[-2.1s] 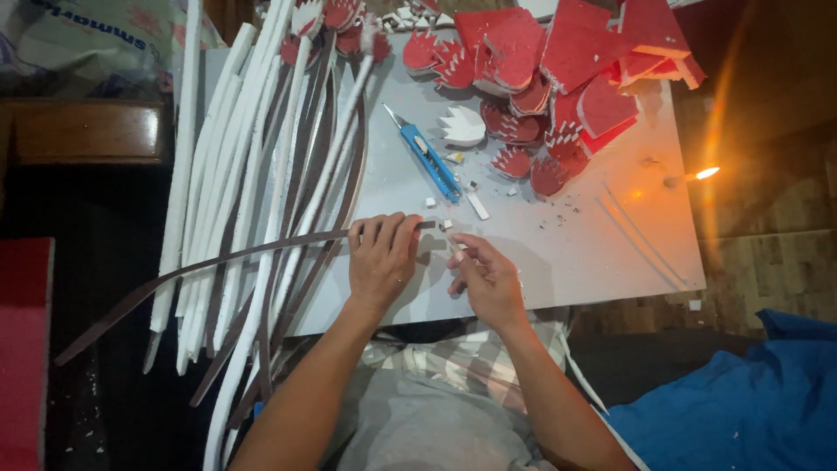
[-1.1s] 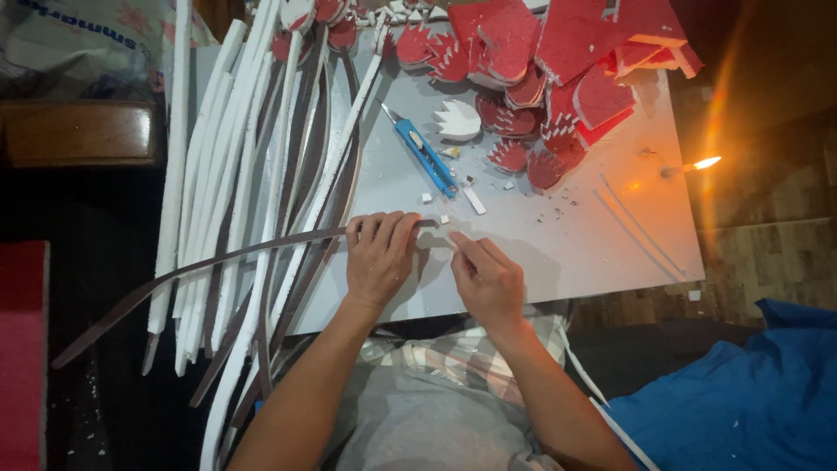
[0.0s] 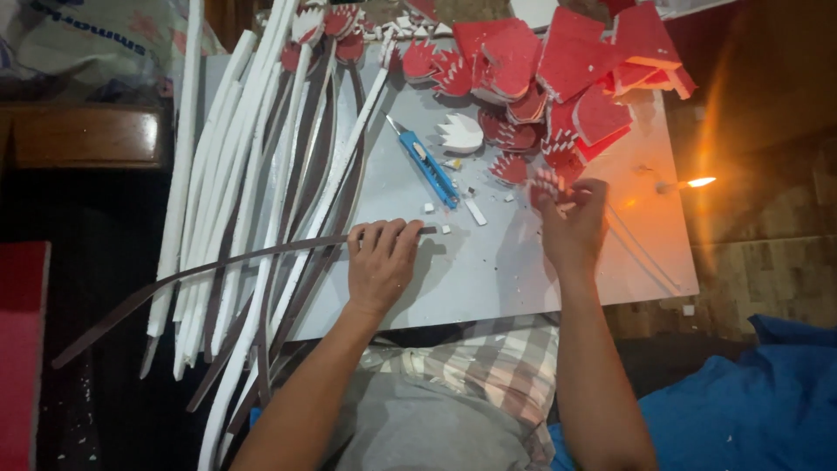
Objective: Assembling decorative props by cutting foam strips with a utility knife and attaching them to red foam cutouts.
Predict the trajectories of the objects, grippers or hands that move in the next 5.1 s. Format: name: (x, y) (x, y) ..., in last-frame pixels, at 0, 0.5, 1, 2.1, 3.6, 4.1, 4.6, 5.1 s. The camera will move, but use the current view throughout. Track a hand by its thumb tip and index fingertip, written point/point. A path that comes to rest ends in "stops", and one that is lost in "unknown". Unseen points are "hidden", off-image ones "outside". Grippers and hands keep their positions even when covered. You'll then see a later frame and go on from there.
long brown foam strip: (235, 258) (229, 257) (229, 256) (235, 253) (237, 255) (259, 265) (270, 255) (281, 211)
red foam flower cutout: (548, 187) (460, 228) (457, 227) (453, 226) (455, 228) (475, 229) (450, 102) (357, 39)
left hand: (419, 234)/(420, 222) (419, 236)/(421, 228) (417, 236)/(418, 231) (420, 235)/(416, 231) (424, 235)/(420, 224) (359, 238)/(366, 212) (313, 199)/(316, 179) (327, 135)/(309, 118)
right hand: (543, 200)/(574, 185) (461, 241)/(464, 230) (459, 239)/(462, 228) (456, 241)/(459, 226) (457, 240)/(462, 225) (470, 232)/(477, 213) (512, 226)/(502, 215) (488, 252)/(482, 240)

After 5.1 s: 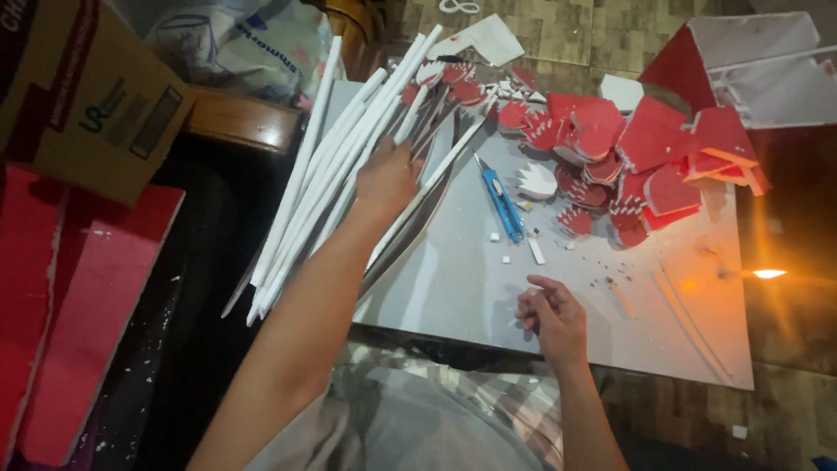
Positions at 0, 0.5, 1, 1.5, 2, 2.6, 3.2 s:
white and brown foam strip: hidden hidden (353, 131) (353, 131) (350, 133) (321, 129) (481, 175)
left hand: (418, 164)/(407, 149) (320, 218)/(312, 210) (324, 223)/(315, 214) (317, 215)/(308, 208) (316, 212)/(312, 212) (305, 172)/(305, 145) (491, 225)/(521, 191)
right hand: (535, 291)/(531, 280) (531, 295)/(528, 283) (532, 298)/(527, 286) (531, 298)/(526, 285) (531, 297)/(526, 284) (532, 295)/(528, 281) (521, 316)/(540, 268)

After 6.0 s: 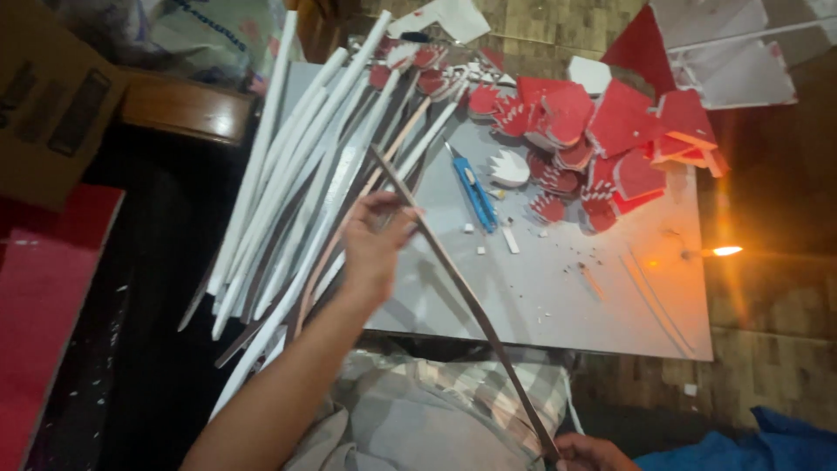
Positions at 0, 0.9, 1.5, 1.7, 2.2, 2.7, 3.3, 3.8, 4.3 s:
white and brown foam strip: (473, 304) (424, 241) (529, 295) (557, 233) (515, 242) (512, 240) (477, 158) (343, 177) (339, 191)
white and brown foam strip: (314, 141) (314, 141) (314, 141) (314, 141) (314, 141) (314, 145) (314, 160) (352, 183) (499, 207)
left hand: (412, 216)/(393, 199) (327, 159)/(310, 151) (326, 200)/(323, 191) (274, 200)/(270, 193) (285, 210)/(275, 209) (289, 207)/(278, 213) (289, 201)/(294, 202) (342, 197)/(344, 197) (421, 253)/(414, 235)
right hand: (566, 469)/(553, 453) (580, 409)/(550, 377) (616, 403)/(604, 375) (634, 404)/(628, 376) (601, 397)/(601, 371) (597, 394)/(594, 368) (526, 311)/(526, 274) (350, 241)/(354, 201) (477, 189)/(470, 165)

